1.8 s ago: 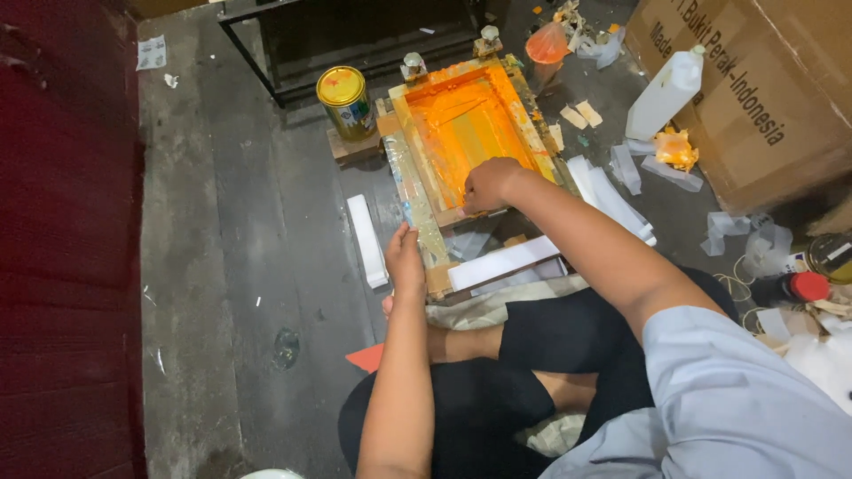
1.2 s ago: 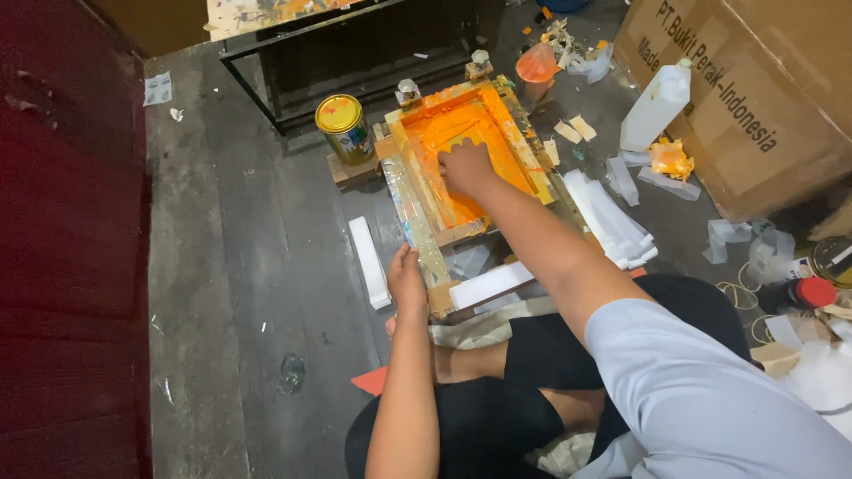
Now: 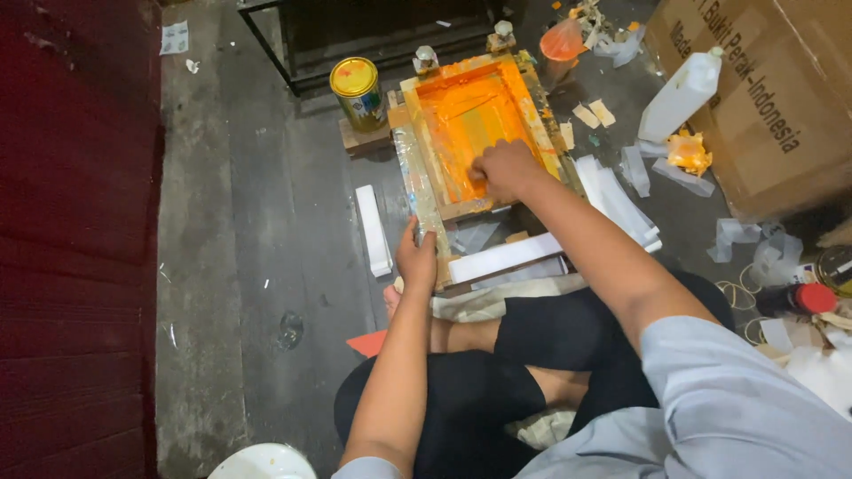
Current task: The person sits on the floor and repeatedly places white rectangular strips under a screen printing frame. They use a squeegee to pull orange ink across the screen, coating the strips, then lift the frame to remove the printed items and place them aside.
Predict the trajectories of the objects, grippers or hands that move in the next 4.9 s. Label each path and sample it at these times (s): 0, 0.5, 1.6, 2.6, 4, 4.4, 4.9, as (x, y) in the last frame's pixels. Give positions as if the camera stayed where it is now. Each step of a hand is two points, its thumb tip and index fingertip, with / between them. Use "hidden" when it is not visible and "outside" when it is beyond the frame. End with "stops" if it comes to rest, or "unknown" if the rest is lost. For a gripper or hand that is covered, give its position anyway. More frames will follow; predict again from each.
wooden squeegee: (493, 170) (550, 169) (563, 162) (572, 127) (576, 121) (566, 149) (578, 165)
wooden screen printing frame with orange ink: (479, 133) (479, 133) (488, 126) (494, 107) (510, 103) (507, 119) (515, 125)
translucent white strip: hidden hidden hidden (518, 190) (510, 193) (525, 231) (523, 213)
left hand: (432, 233)/(414, 216) (430, 242)/(413, 226) (431, 244)/(417, 239) (428, 249)/(423, 240) (487, 233)/(490, 220) (473, 256)/(475, 254) (477, 257)/(470, 254)
right hand: (493, 182)/(482, 177) (549, 177)/(534, 166) (544, 196)/(534, 169) (540, 161)/(540, 144) (549, 156)/(552, 113) (542, 178)/(533, 140) (524, 221)/(518, 159)

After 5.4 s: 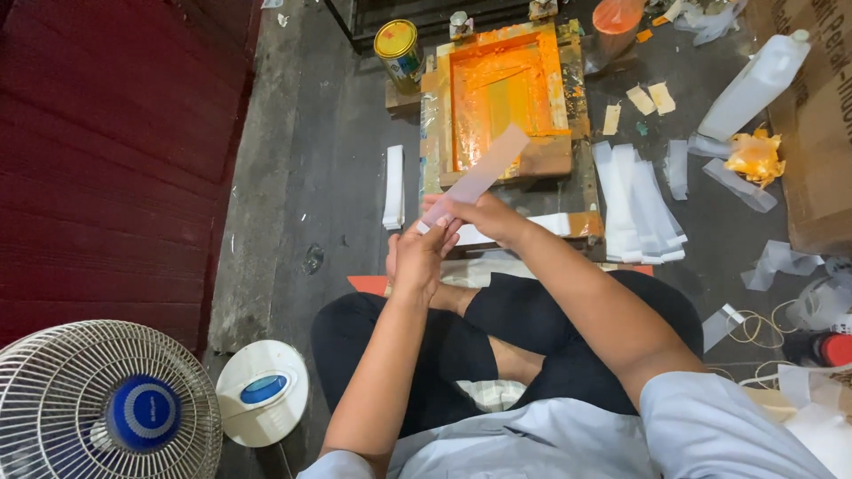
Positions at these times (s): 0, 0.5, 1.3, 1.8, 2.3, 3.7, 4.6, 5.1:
translucent white strip: (474, 180) (469, 184) (467, 188) (472, 196) (472, 194) (484, 185) (477, 205) (446, 238)
left hand: (448, 217)/(447, 208) (435, 225)/(437, 218) (433, 227)/(435, 215) (437, 231)/(432, 222) (427, 233)/(423, 226) (434, 230)/(425, 218) (428, 254)/(414, 235) (402, 271)/(391, 252)
right hand: (442, 204)/(427, 198) (490, 148)/(477, 154) (509, 141)/(498, 147) (521, 159)/(516, 148) (521, 166)/(516, 156) (479, 172)/(451, 165) (472, 180)/(446, 173) (487, 178)/(460, 175)

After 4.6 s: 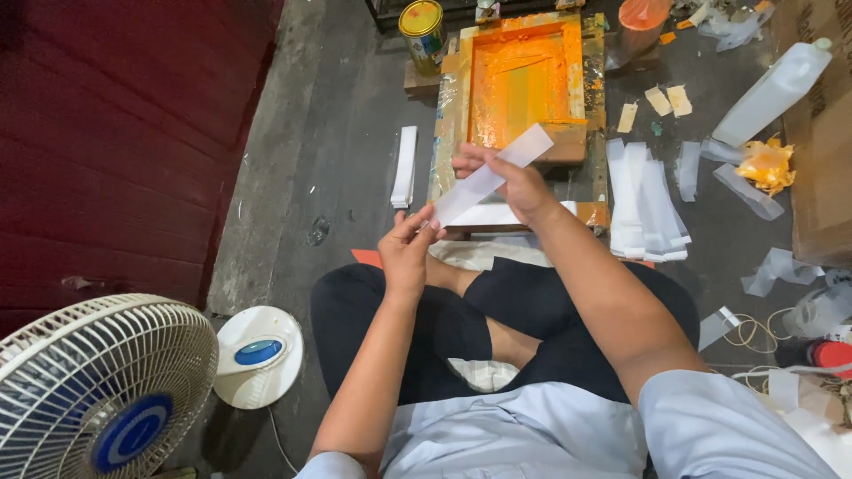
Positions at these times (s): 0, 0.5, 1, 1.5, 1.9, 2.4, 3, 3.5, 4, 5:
translucent white strip: (490, 177) (461, 199) (433, 204) (397, 158) (393, 148) (407, 163) stops
left hand: (436, 225)/(424, 205) (410, 239)/(400, 220) (373, 238)/(367, 220) (360, 190)/(357, 178) (373, 196)/(379, 186) (393, 197)/(394, 187) (394, 190)/(394, 186) (408, 186)/(400, 180) (421, 194)/(407, 200) (417, 194)/(406, 182)
right hand: (487, 153)/(462, 146) (502, 152)/(475, 149) (474, 187)/(472, 186) (409, 132)/(408, 128) (382, 108)/(378, 105) (404, 122)/(396, 124) (406, 136)/(407, 122) (376, 156)/(394, 136) (378, 164)/(400, 148) (379, 158)/(395, 139)

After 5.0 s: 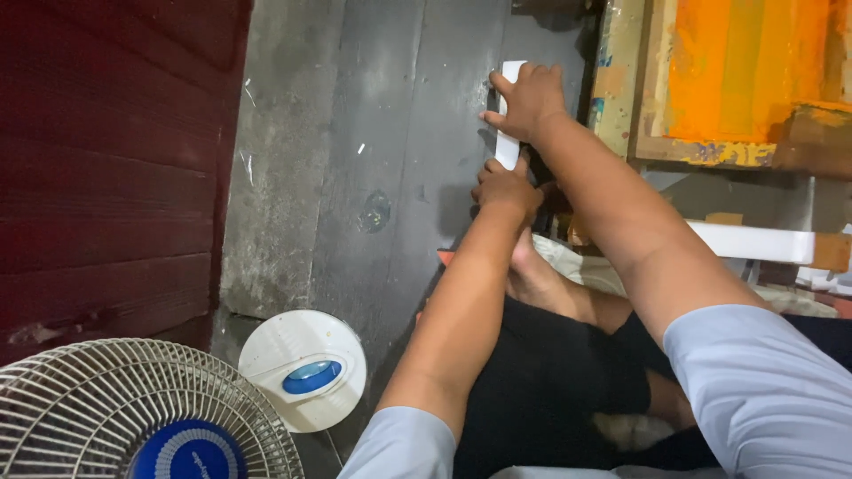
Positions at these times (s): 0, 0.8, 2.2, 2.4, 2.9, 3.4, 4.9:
stack of white strips: (739, 242) (739, 242) (719, 239) (718, 240) (724, 241) (745, 245) (705, 230)
left hand: (550, 183)/(522, 155) (591, 198)/(542, 155) (639, 256)/(644, 223) (641, 256)/(647, 224) (650, 263)/(657, 230) (680, 267)/(685, 228) (660, 266)/(672, 231)
right hand: (480, 114)/(503, 83) (692, 252)/(693, 228) (803, 278)/(808, 240) (806, 280)/(812, 241) (819, 284)/(826, 245) outside (811, 283)/(822, 242)

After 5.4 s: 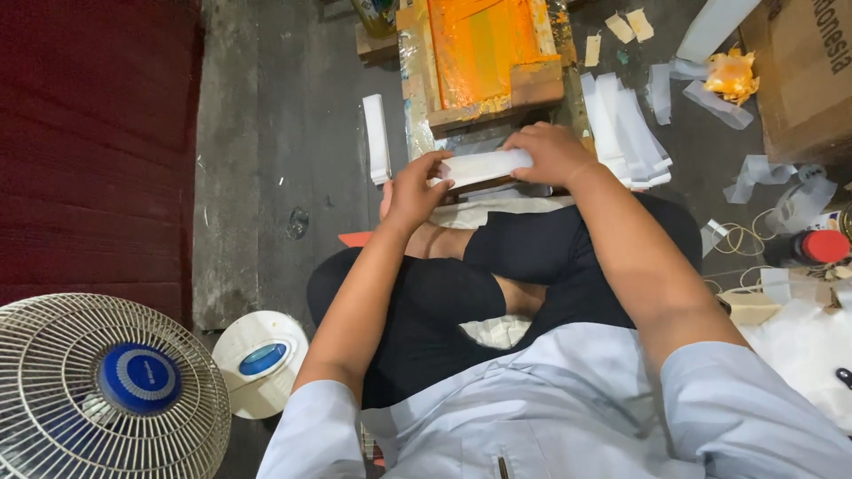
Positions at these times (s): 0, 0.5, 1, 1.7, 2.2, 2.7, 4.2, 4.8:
translucent white strip: (485, 164) (507, 84) (471, 93) (518, 123) (517, 116) (517, 107) (501, 103) (497, 129)
stack of white strips: (487, 169) (508, 160) stops
left hand: (451, 184)/(451, 153) (470, 170)/(456, 132) (507, 150)/(483, 115) (500, 172)/(505, 135) (489, 150)/(515, 156) (499, 161)/(492, 147) (492, 158)/(483, 154) (483, 181)/(472, 174)
right hand: (512, 175)/(506, 150) (527, 126)/(533, 103) (491, 132)/(500, 112) (536, 75)/(535, 75) (540, 64)/(542, 67) (542, 52)/(535, 68) (507, 108)/(505, 93) (527, 55)/(519, 49)

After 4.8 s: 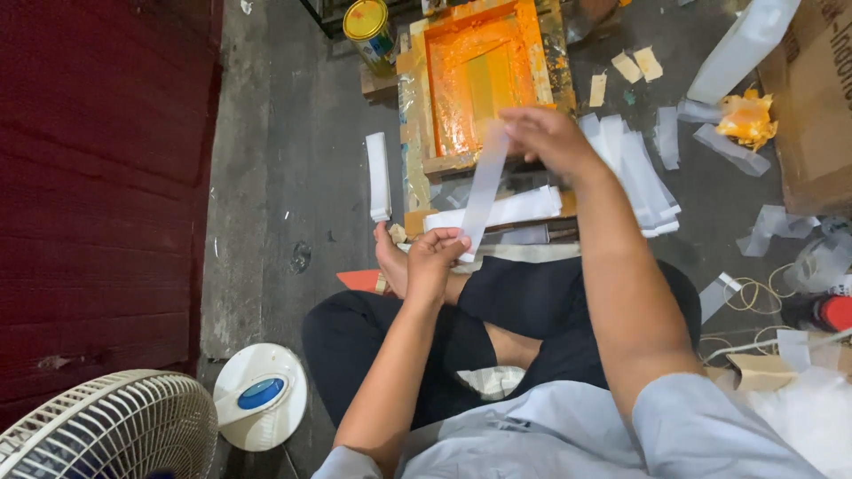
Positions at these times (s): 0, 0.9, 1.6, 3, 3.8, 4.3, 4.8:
wooden squeegee: (532, 120) (520, 124) (524, 49) (527, 56) (524, 110) (525, 128) (511, 94)
wooden screen printing frame with orange ink: (483, 84) (480, 79) (473, 42) (478, 46) (477, 72) (476, 84) (470, 81)
translucent white strip: (485, 190) (457, 217) (477, 141) (483, 149) (483, 149) hidden hidden
left hand: (470, 241)/(460, 232) (447, 245)/(437, 233) (468, 161)/(463, 151) (485, 164)/(465, 138) (423, 192)/(401, 176) (421, 170)/(399, 165) (418, 171)/(396, 164)
right hand: (509, 127)/(504, 115) (514, 158)/(503, 128) (512, 85)/(500, 63) (513, 98)/(502, 70) (515, 146)/(504, 115) (516, 155)/(506, 118) (520, 102)/(504, 96)

